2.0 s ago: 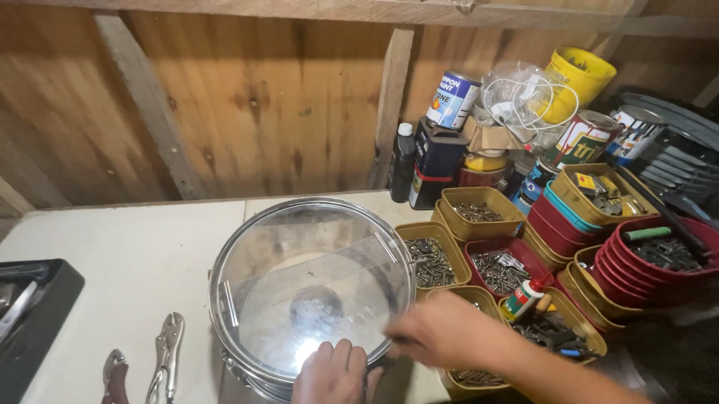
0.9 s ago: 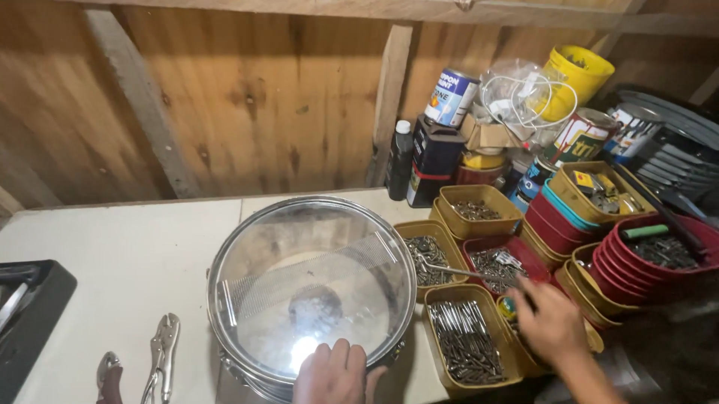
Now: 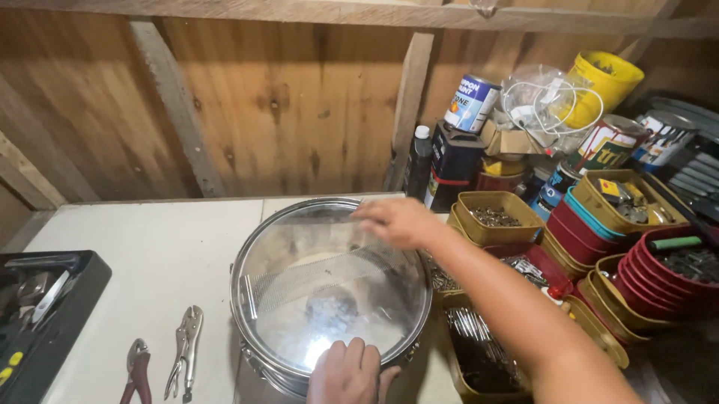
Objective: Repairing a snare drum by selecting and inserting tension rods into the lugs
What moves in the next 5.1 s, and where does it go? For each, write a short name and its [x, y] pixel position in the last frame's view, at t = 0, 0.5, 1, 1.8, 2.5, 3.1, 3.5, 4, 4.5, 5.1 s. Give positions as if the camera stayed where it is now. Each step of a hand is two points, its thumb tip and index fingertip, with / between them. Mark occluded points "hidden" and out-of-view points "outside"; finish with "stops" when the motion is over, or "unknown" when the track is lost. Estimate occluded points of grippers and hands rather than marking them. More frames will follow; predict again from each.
chrome snare drum with clear head: [330, 294] [329, 294] [328, 294] [333, 294] [335, 296] [334, 294] [334, 281] stops
long offset metal wrench: [407, 247] [467, 255] [466, 276] [452, 270] [468, 273] [492, 301] [460, 345] [380, 285] [448, 251] [482, 300]
left hand: [398, 364]/[365, 367] [398, 367]/[365, 367] [400, 362]/[367, 369] [308, 397]/[286, 353] [320, 378]/[282, 367] [375, 380]/[345, 378] [370, 362]/[335, 368] [368, 364]/[335, 365] [369, 360]/[335, 367] [377, 354]/[346, 360]
right hand: [361, 228]/[355, 217] [487, 248]/[490, 234] [465, 291]/[478, 284] [438, 277]/[439, 250] [476, 290]/[483, 275] [537, 353]/[529, 308] outside/[465, 399] [343, 286]/[330, 277] [455, 225]/[445, 215] [504, 318]/[527, 323]

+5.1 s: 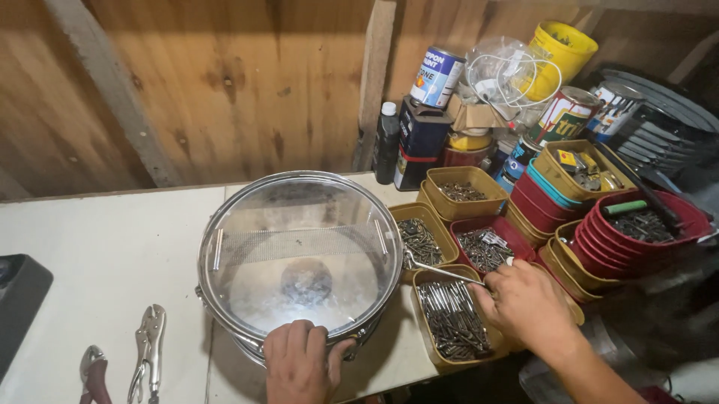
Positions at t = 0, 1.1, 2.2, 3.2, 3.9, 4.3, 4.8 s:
chrome snare drum with clear head: [300, 264] [300, 263] [306, 257] [303, 263] [302, 263] [301, 261] [291, 251]
long offset metal wrench: [453, 274] [424, 312] [448, 309] [446, 285] [444, 295] [421, 280] [429, 301]
left hand: [351, 337]/[319, 347] [325, 358]/[306, 329] [354, 346]/[355, 312] [283, 359]/[271, 329] [281, 357]/[268, 331] [305, 350]/[271, 336] [337, 330]/[303, 333]
right hand: [473, 290]/[496, 293] [403, 330]/[386, 298] [443, 333]/[438, 302] [381, 343]/[359, 319] [380, 341]/[358, 316] [441, 278]/[445, 266] [472, 376]/[451, 347]

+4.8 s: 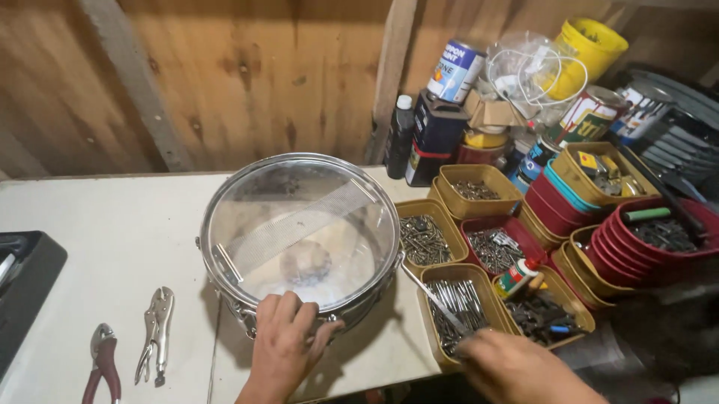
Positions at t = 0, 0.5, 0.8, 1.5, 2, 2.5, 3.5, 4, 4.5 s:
long offset metal wrench: [436, 301] [356, 230] [420, 223] [401, 310] [391, 217] [453, 270] [413, 218] [459, 276] [413, 305]
left hand: [342, 325]/[308, 326] [334, 324]/[313, 313] stops
right hand: [476, 379]/[456, 349] [309, 213]/[326, 203] [425, 178]/[430, 192] [408, 378]/[393, 357] [354, 170]/[364, 162] [507, 290]/[509, 281] [417, 165]/[424, 175] [510, 315]/[512, 298] [418, 376]/[433, 354]

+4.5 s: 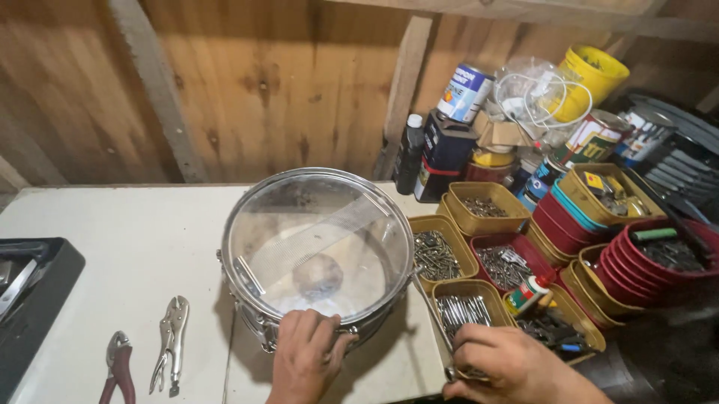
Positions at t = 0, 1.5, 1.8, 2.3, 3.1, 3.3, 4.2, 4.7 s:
chrome snare drum with clear head: [317, 254] [328, 267] stops
long offset metal wrench: [435, 318] [448, 287] [407, 273] [435, 217] [485, 276] [485, 281] [429, 251] [442, 239]
left hand: [354, 327]/[335, 322] [396, 328]/[381, 336] [393, 341]/[382, 330] [398, 332]/[372, 334] [398, 337]/[375, 333] [398, 337]/[375, 334] [405, 327]/[379, 329] [393, 341]/[377, 332]
right hand: [442, 388]/[456, 366] [473, 360]/[453, 340] [375, 300]/[372, 282] [428, 173]/[430, 168] [532, 300]/[536, 300] [528, 308]/[530, 306] [420, 253]/[424, 235] [432, 249]/[433, 226]

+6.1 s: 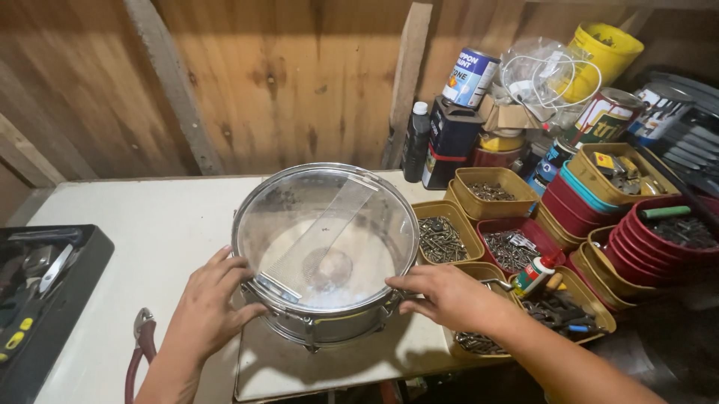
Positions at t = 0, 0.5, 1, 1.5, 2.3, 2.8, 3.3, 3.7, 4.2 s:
chrome snare drum with clear head: [326, 247] [344, 245] [338, 250] [333, 243] stops
long offset metal wrench: [481, 285] [468, 239] [457, 235] [461, 256] [394, 209] [457, 198] [487, 245] [484, 243] [482, 235]
left hand: [266, 313]/[253, 276] [349, 329]/[309, 315] [360, 332]/[318, 328] [365, 321]/[323, 324] [363, 322]/[325, 324] [361, 323]/[324, 326] [362, 321]/[324, 326] [365, 324]/[327, 325] [366, 323]/[329, 320]
right hand: [401, 309]/[391, 278] [464, 248]/[468, 231] [460, 236]/[462, 218] [482, 315]/[466, 285] [347, 195]/[358, 182] [465, 156]/[475, 160] [534, 257]/[544, 258] [527, 246]/[538, 258] [524, 240]/[545, 246]

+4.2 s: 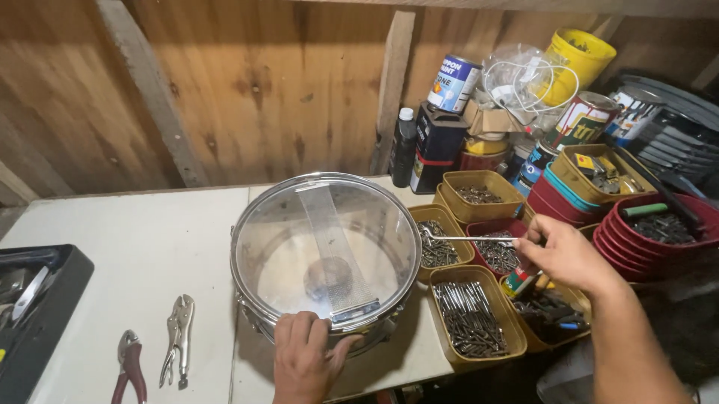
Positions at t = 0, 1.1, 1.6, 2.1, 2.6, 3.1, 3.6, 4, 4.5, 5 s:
chrome snare drum with clear head: [326, 258] [329, 257] [328, 260] [331, 245] stops
long offset metal wrench: [474, 238] [441, 233] [437, 225] [439, 239] [397, 248] [391, 250] [391, 252] [450, 293] [442, 314] [410, 341]
left hand: [364, 333]/[325, 332] [354, 351]/[328, 321] [321, 345]/[298, 321] [390, 308]/[368, 300] [350, 308]/[323, 297] [350, 307]/[324, 297] [350, 308]/[325, 298] [350, 307]/[326, 297] [350, 307]/[326, 297] [349, 316]/[327, 299]
right hand: [515, 242]/[535, 247] [425, 233]/[439, 234] [434, 224]/[441, 230] [442, 267]/[445, 263] [404, 287]/[407, 280] [406, 288]/[408, 278] [420, 282]/[412, 261] [488, 318]/[479, 306] [479, 336]/[466, 324] outside

